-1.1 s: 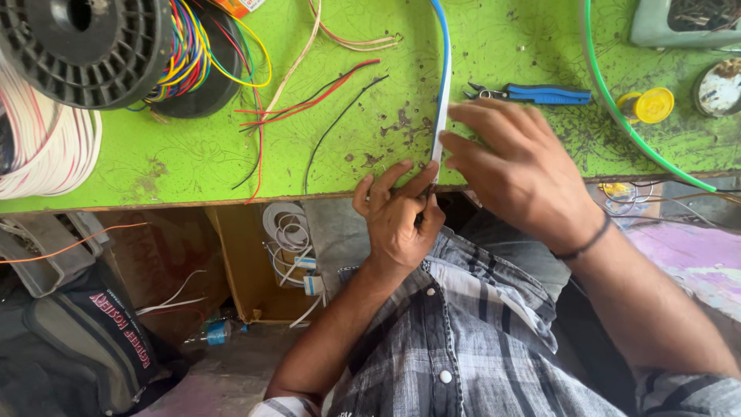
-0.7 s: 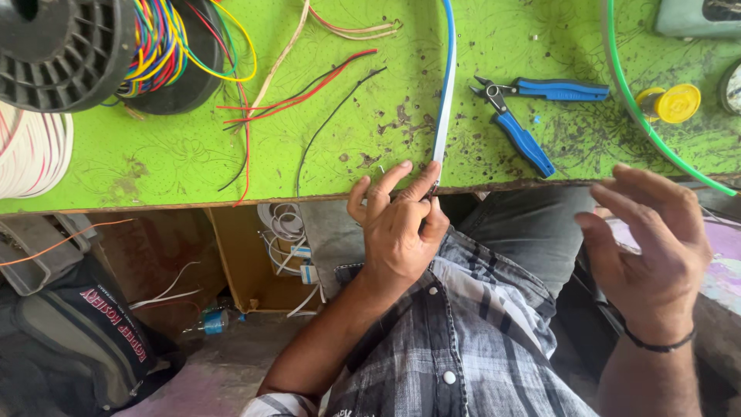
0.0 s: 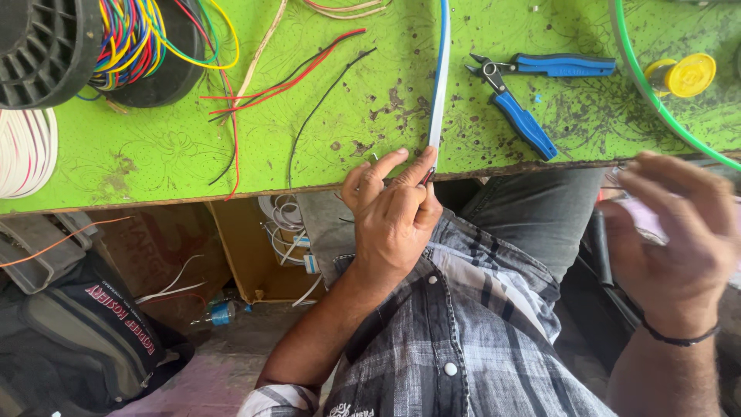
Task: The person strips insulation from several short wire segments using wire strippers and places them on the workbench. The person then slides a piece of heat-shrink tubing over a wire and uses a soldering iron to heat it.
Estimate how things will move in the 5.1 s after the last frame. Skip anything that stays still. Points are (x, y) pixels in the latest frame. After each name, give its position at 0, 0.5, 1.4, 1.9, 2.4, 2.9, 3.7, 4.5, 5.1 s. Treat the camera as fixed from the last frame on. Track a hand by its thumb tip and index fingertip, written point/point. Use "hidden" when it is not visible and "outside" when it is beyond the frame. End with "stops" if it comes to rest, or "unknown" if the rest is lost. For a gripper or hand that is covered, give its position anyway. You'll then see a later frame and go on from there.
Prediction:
green flexible LED strip: (633, 67) (633, 67) (633, 67) (633, 67) (635, 47) (626, 56) stops
left hand: (431, 180)/(419, 200) (414, 180)/(407, 196) (420, 180)/(410, 191) (427, 177)/(416, 193) (429, 176)/(419, 194) (430, 178)/(418, 197) (429, 177)/(417, 197) (432, 177)/(420, 198) (437, 177)/(424, 195)
right hand: (603, 199)/(625, 183) outside unknown

